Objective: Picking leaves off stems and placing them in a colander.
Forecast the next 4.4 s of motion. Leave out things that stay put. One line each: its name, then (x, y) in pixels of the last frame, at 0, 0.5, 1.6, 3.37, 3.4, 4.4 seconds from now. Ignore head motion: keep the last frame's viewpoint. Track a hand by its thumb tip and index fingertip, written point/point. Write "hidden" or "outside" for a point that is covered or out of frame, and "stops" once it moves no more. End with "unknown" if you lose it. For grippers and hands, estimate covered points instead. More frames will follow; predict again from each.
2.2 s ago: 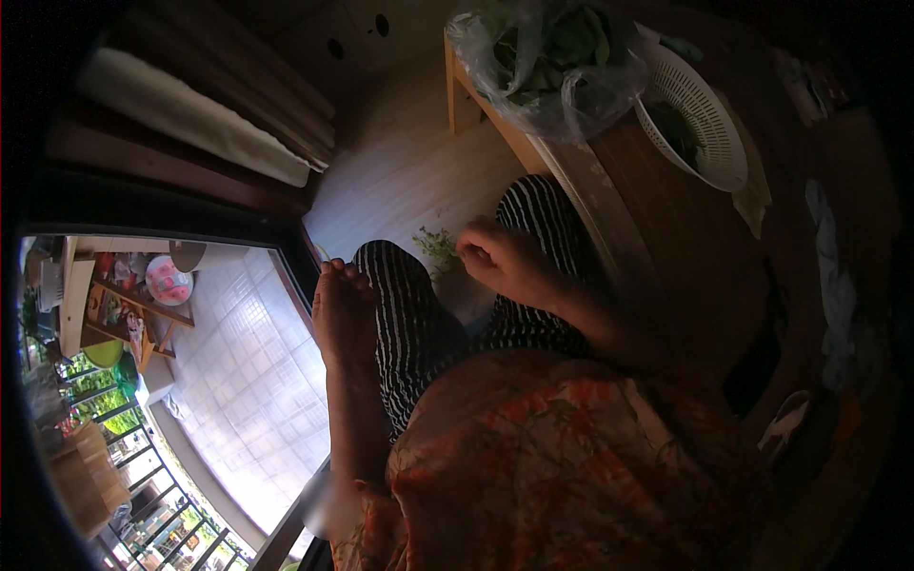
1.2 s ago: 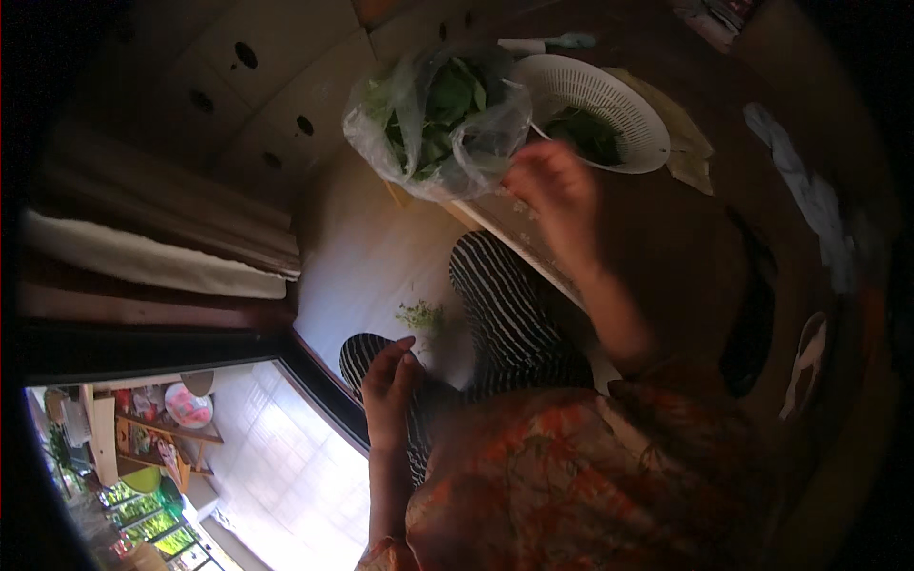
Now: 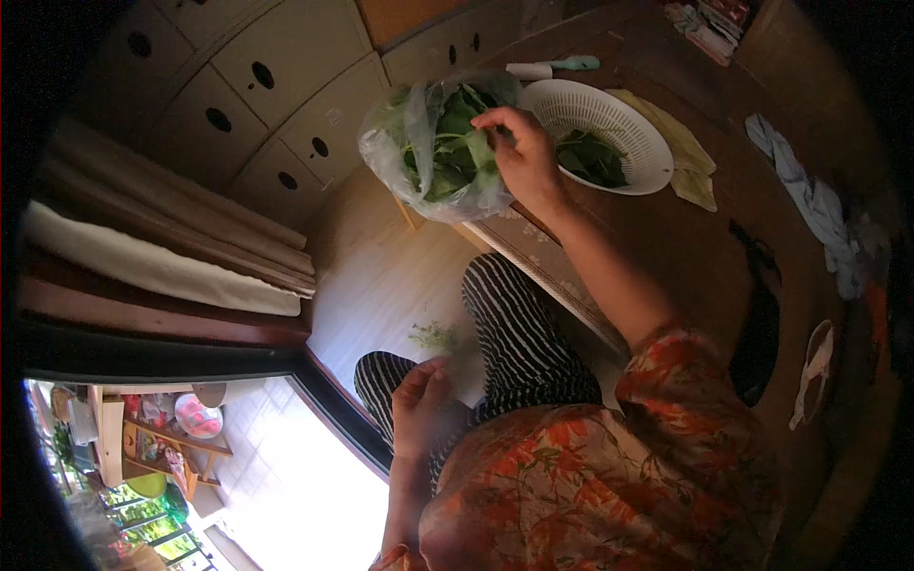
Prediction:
broad green leaf: (480, 146) (403, 276) (418, 316) hidden hidden hidden
long thin green stem: (448, 137) (410, 220) hidden hidden hidden (426, 374)
left hand: (441, 372)/(447, 363) (406, 360)/(402, 342) (416, 377)/(420, 370) (444, 378)/(447, 368) (443, 376)/(446, 367) (419, 389)/(416, 379)
right hand: (490, 135)/(482, 128) (446, 248)/(442, 250) (417, 375)/(394, 366) (524, 207)/(502, 200) (512, 234)/(489, 225) (445, 361)/(445, 361)

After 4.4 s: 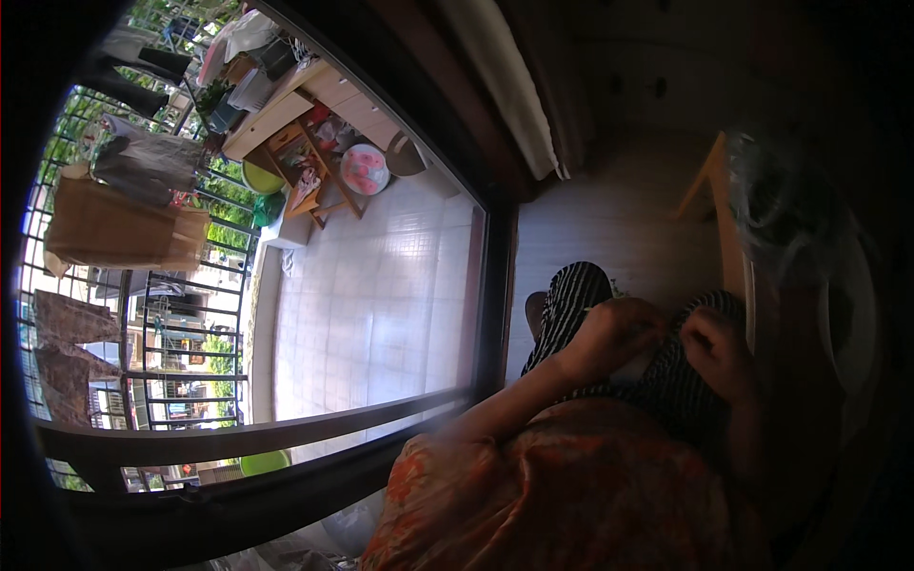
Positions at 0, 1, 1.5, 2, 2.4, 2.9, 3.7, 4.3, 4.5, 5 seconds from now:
long thin green stem: (670, 330) (675, 325) (660, 305) (659, 296) (646, 293) (633, 283) (589, 233) (546, 201) (551, 184) (619, 252)
left hand: (655, 334)/(657, 325) (652, 327)/(655, 318) (646, 315)/(650, 306) (653, 310)/(657, 304) (647, 294)/(650, 289) (631, 261)/(635, 263) (573, 192)/(580, 191) (527, 168)/(536, 161) (518, 164)/(523, 151) (600, 224)/(610, 220)
right hand: (691, 337)/(691, 337) (691, 322)/(688, 330) (672, 297)/(671, 303) (666, 304)/(665, 306) (657, 312)/(658, 317) (652, 321)/(653, 324) (660, 337)/(665, 338) (659, 339)/(664, 339) (657, 329)/(663, 331) (666, 303)/(664, 295)

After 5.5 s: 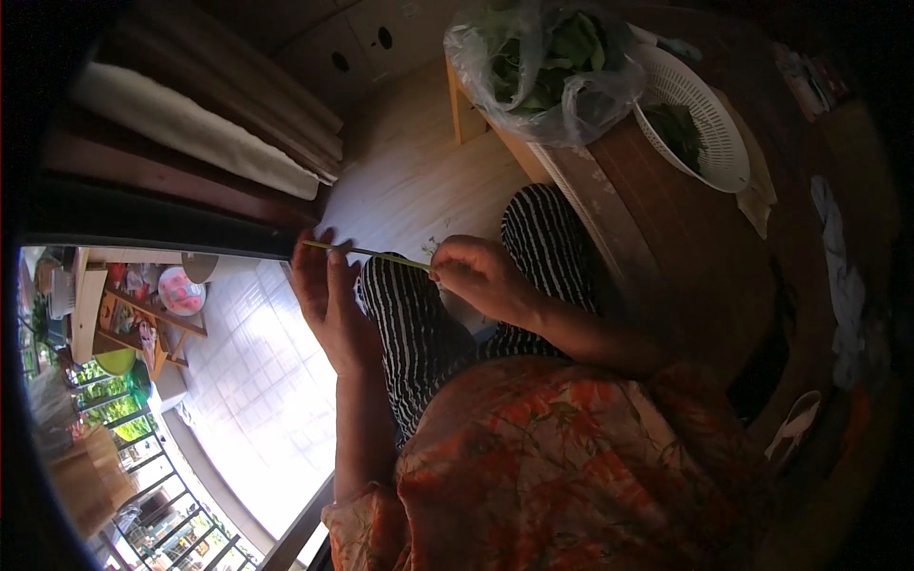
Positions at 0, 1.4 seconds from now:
long thin green stem: (371, 254) (433, 268)
left hand: (334, 253)/(320, 232) (426, 279)/(425, 270)

